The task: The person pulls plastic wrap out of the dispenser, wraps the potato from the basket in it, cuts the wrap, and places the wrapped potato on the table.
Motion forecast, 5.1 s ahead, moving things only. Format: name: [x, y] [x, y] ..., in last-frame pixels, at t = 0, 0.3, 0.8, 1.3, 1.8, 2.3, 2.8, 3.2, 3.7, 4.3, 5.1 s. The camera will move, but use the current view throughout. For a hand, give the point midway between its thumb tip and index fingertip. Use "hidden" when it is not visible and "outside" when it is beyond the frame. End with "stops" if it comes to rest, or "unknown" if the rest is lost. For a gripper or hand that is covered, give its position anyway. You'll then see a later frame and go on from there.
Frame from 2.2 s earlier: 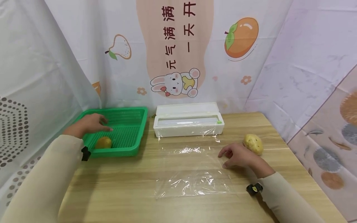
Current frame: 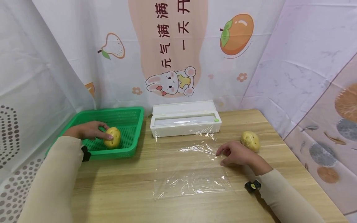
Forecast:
yellow potato: [112, 138] [112, 130] [111, 118] [118, 119] [142, 127] [169, 142] [183, 157] [189, 164] stops
left hand: [107, 136] [106, 129] [104, 117] [111, 118] [138, 125] [166, 142] [181, 157] [187, 162] [188, 164] [187, 163] [164, 185]

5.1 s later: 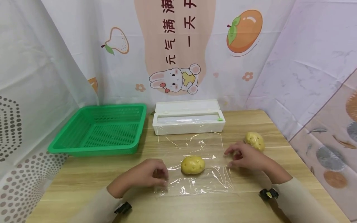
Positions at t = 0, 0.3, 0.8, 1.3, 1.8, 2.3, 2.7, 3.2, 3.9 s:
clear plastic wrap sheet: [192, 165] [192, 165] [193, 165] [192, 162] [191, 157] stops
left hand: [166, 184] [160, 198] [156, 198] [156, 187] [156, 175] [156, 165] [158, 161] [159, 164] [160, 166]
right hand: [226, 162] [226, 182] [229, 193] [229, 183] [227, 171] [225, 163] [222, 160] stops

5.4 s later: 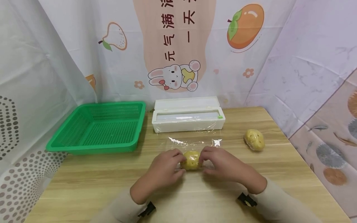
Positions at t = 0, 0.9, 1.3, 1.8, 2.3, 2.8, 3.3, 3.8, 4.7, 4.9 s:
yellow potato: [191, 160] [191, 156] [190, 154] [191, 152] [191, 151] [190, 149] [189, 147] [190, 145] [190, 143] [191, 142]
clear plastic wrap sheet: [190, 149] [192, 149] [191, 147] [191, 145] [191, 145] [191, 143] [189, 141] [190, 139] stops
left hand: [183, 168] [184, 160] [185, 158] [185, 153] [184, 150] [183, 146] [181, 143] stops
right hand: [202, 169] [197, 160] [196, 157] [195, 154] [195, 150] [194, 146] [194, 142] [194, 146] [194, 142] [194, 142]

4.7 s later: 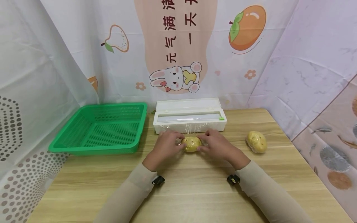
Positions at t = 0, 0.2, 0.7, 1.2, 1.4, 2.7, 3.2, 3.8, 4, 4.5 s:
left hand: [184, 143] [184, 143] [185, 144] [188, 139] [192, 137] [220, 118] [221, 120] [218, 122] [218, 122] [209, 121]
right hand: [195, 144] [196, 143] [208, 129] [219, 116] [219, 117] stops

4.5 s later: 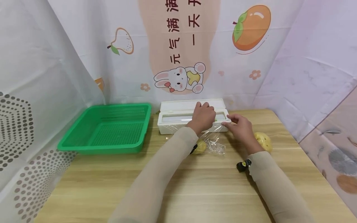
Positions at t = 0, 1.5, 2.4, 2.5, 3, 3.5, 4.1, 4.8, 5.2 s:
clear plastic wrap sheet: [206, 144] [206, 144] [206, 144] [206, 144] [206, 144] [206, 144] [206, 144] [195, 142] [195, 141]
left hand: [212, 121] [188, 120] [163, 122] [161, 122] [160, 121] [157, 121] [164, 125] stops

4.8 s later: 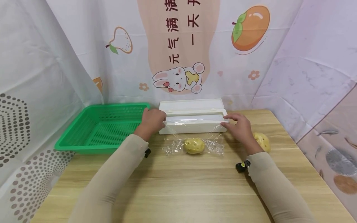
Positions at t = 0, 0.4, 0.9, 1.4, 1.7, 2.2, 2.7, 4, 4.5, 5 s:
left hand: [162, 124] [161, 126] [161, 127] [159, 130] [158, 132] [158, 138] [158, 144] [176, 145] [173, 146] [179, 147]
right hand: [223, 120] [223, 122] [222, 123] [224, 126] [225, 129] [227, 134] [227, 141] [212, 140] [208, 144] [207, 143]

